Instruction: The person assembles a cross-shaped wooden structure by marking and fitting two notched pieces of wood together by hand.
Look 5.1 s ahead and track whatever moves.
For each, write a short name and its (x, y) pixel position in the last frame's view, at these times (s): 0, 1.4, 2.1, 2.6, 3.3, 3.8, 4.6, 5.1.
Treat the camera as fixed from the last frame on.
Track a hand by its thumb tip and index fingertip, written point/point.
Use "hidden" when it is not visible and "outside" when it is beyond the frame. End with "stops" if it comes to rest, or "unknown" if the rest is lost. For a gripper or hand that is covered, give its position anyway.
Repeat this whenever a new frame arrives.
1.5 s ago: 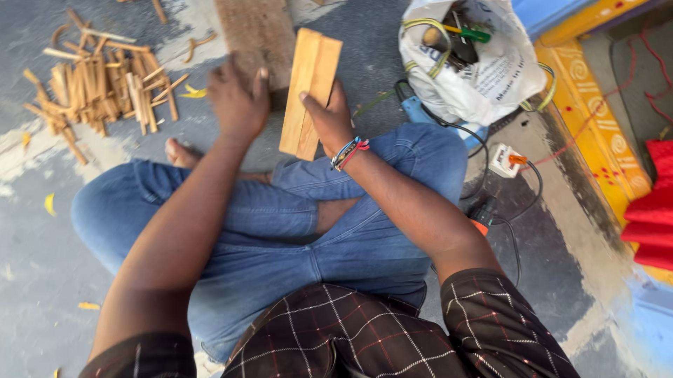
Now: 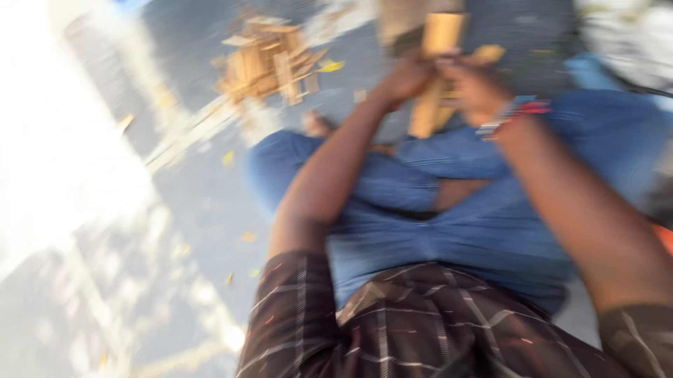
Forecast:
orange-brown wooden piece: (435, 76) (363, 81) stops
pale yellow wooden piece: (471, 67) (416, 81) (395, 86) (375, 92) stops
wide chisel with grey metal handle: hidden hidden (622, 134) (488, 154) (472, 135) (449, 117) (455, 132) (547, 59)
short pencil: hidden hidden (609, 61) (502, 97) (487, 71) (440, 53) (428, 71) (454, 105)
left hand: (444, 58)/(454, 50) (377, 89)/(389, 77) (455, 101)/(459, 69) (489, 109)/(495, 125) (473, 74)/(475, 90) (423, 81)/(447, 40) (426, 77)/(440, 51) (445, 112)/(465, 93)
right hand: (434, 86)/(430, 60) (590, 19)/outside (598, 119)/(607, 103) (458, 174)/(456, 164) (490, 113)/(461, 113) (450, 86)/(434, 76) (452, 97)/(437, 100) (558, 26)/(547, 27)

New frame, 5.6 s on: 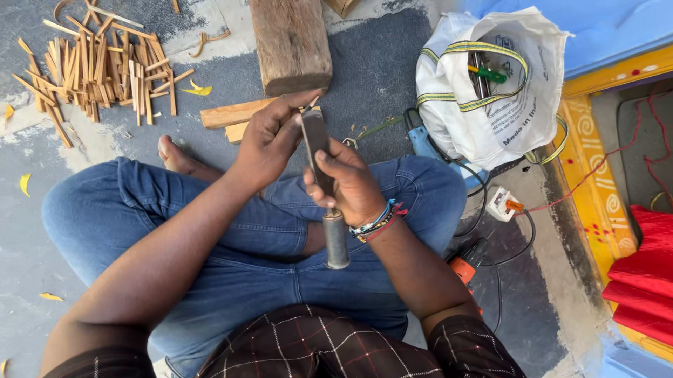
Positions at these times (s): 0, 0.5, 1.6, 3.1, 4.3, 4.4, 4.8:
wide chisel with grey metal handle: (325, 189) (328, 187) (320, 183) (316, 178) (313, 179) (313, 182) (319, 180)
short pencil: (306, 109) (306, 111) (302, 102) (291, 102) (298, 99) (299, 100) (300, 111)
left hand: (301, 120)/(315, 97) (303, 120)/(318, 100) (289, 116)/(305, 94) (285, 112)/(300, 90) (286, 115)/(302, 89) (290, 111)/(304, 87) (292, 115)/(308, 94)
right hand: (323, 151)/(313, 148) (325, 148)/(316, 149) (316, 145)/(300, 134) (314, 142)/(302, 138) (311, 142)/(298, 140) (312, 141)/(301, 141) (322, 139)/(311, 141)

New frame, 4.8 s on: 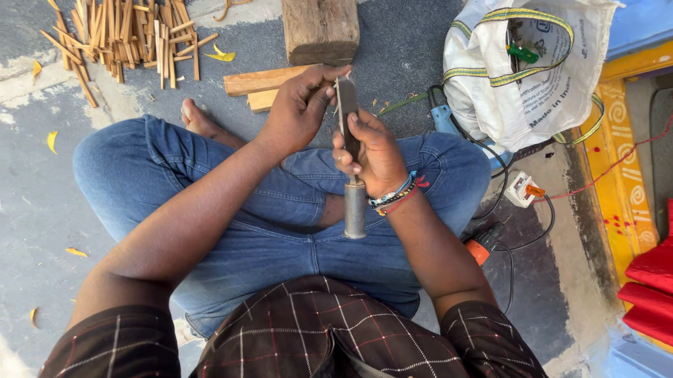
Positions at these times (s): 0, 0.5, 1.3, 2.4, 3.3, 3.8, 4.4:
wide chisel with grey metal handle: (350, 158) (350, 156) (342, 153) (340, 156) (377, 131) (339, 156) (389, 129)
short pencil: (338, 86) (346, 88) (337, 72) (332, 75) (333, 58) (330, 71) (334, 105)
left hand: (328, 90)/(347, 69) (337, 99)/(353, 83) (329, 84)/(346, 59) (324, 92)/(337, 69) (328, 79)/(336, 72) (323, 83)/(337, 63) (343, 119)/(357, 110)
right hand: (356, 116)/(345, 117) (364, 117)/(358, 118) (346, 112)/(331, 112) (346, 114)/(329, 117) (402, 94)/(392, 102) (341, 113)/(331, 116) (421, 67)/(409, 73)

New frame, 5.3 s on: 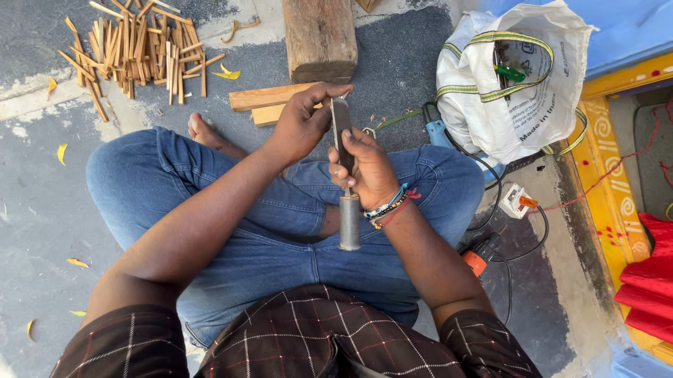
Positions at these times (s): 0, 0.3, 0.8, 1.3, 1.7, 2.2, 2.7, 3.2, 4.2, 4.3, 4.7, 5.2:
wide chisel with grey metal handle: (345, 173) (354, 162) (344, 161) (343, 170) (417, 115) (347, 165) (361, 153) (349, 159) (383, 135) (376, 150) (348, 163) (381, 143)
short pencil: (341, 98) (338, 106) (335, 86) (338, 91) (343, 104) (340, 89) (336, 87) (329, 104) (343, 127) (333, 110) (334, 92) (332, 103)
left hand: (335, 107)/(350, 87) (345, 124)/(356, 118) (330, 101)/(343, 85) (329, 101)/(340, 90) (338, 112)/(353, 100) (332, 100)/(347, 83) (329, 96)/(342, 77) (336, 119)/(346, 105) (339, 126)/(353, 117) (333, 113)/(346, 102) (329, 99)/(341, 86) (329, 105)/(338, 101)
right hand: (352, 129)/(345, 134) (391, 104)/(384, 111) (349, 128)/(335, 130) (348, 133)/(341, 138) (447, 58)/(432, 63) (350, 126)/(338, 131) (375, 117)/(366, 124) (363, 114)/(356, 122) (394, 101)/(382, 112) (386, 109)/(377, 119) (348, 124)/(341, 131) (396, 101)/(388, 109)

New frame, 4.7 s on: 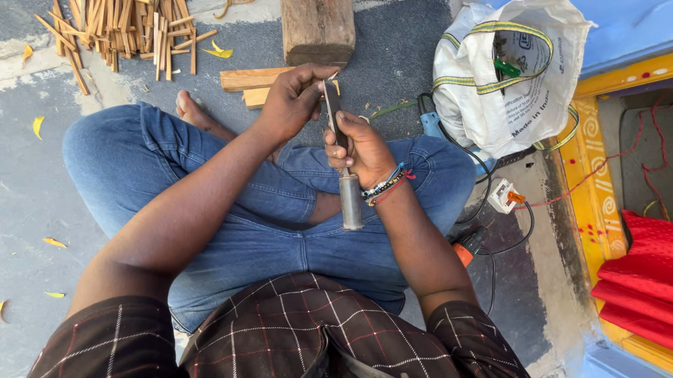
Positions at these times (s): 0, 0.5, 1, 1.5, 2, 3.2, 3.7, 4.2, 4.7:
wide chisel with grey metal handle: (342, 153) (375, 134) (349, 151) (345, 148) (352, 146) (355, 146) (340, 153) (352, 143) (357, 134)
short pencil: (328, 80) (326, 92) (336, 76) (330, 75) (334, 81) (333, 84) (324, 83) (329, 81) (337, 97)
left hand: (323, 86)/(336, 74) (322, 93)/(332, 89) (330, 85)/(340, 75) (327, 82)/(335, 70) (334, 87)/(345, 75) (332, 89)/(338, 79) (323, 81)/(332, 71) (329, 89)/(336, 75) (332, 100)/(341, 84)
right hand: (343, 114)/(335, 121) (391, 92)/(383, 99) (352, 113)/(347, 120) (350, 113)/(340, 118) (362, 106)/(351, 112) (366, 106)/(359, 111) (343, 116)/(336, 122) (363, 108)/(352, 113) (362, 96)/(352, 104)

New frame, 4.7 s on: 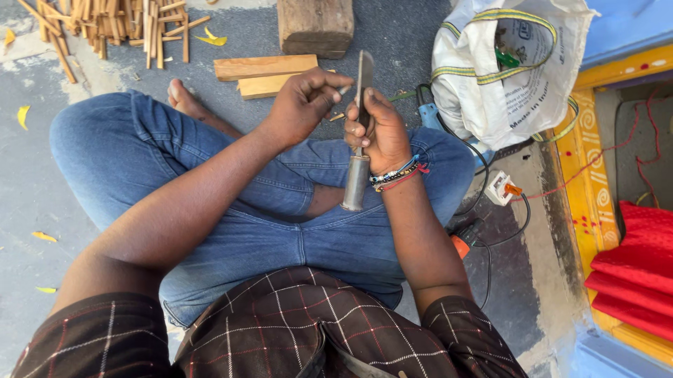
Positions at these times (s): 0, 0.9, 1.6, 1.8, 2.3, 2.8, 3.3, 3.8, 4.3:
wide chisel with grey metal handle: (361, 130) (348, 148) (356, 128) (381, 124) (351, 149) (387, 125) (348, 153) (358, 147) (344, 149)
short pencil: (342, 91) (332, 74) (338, 101) (317, 67) (338, 71) (351, 108) (332, 73) (337, 83) (332, 74)
left hand: (337, 95)/(346, 79) (327, 80)/(333, 68) (334, 101)/(335, 96) (318, 70)/(320, 62) (336, 81)/(343, 61) (349, 108)/(359, 98) (335, 86)/(337, 72) (340, 92)/(340, 78) (333, 86)/(333, 75)
right hand: (368, 92)/(356, 100) (355, 109)/(348, 117) (372, 88)/(362, 96) (397, 85)/(388, 91) (357, 108)/(344, 108) (408, 86)/(394, 95) (351, 109)/(341, 115) (366, 107)/(351, 100) (350, 108)/(341, 111)

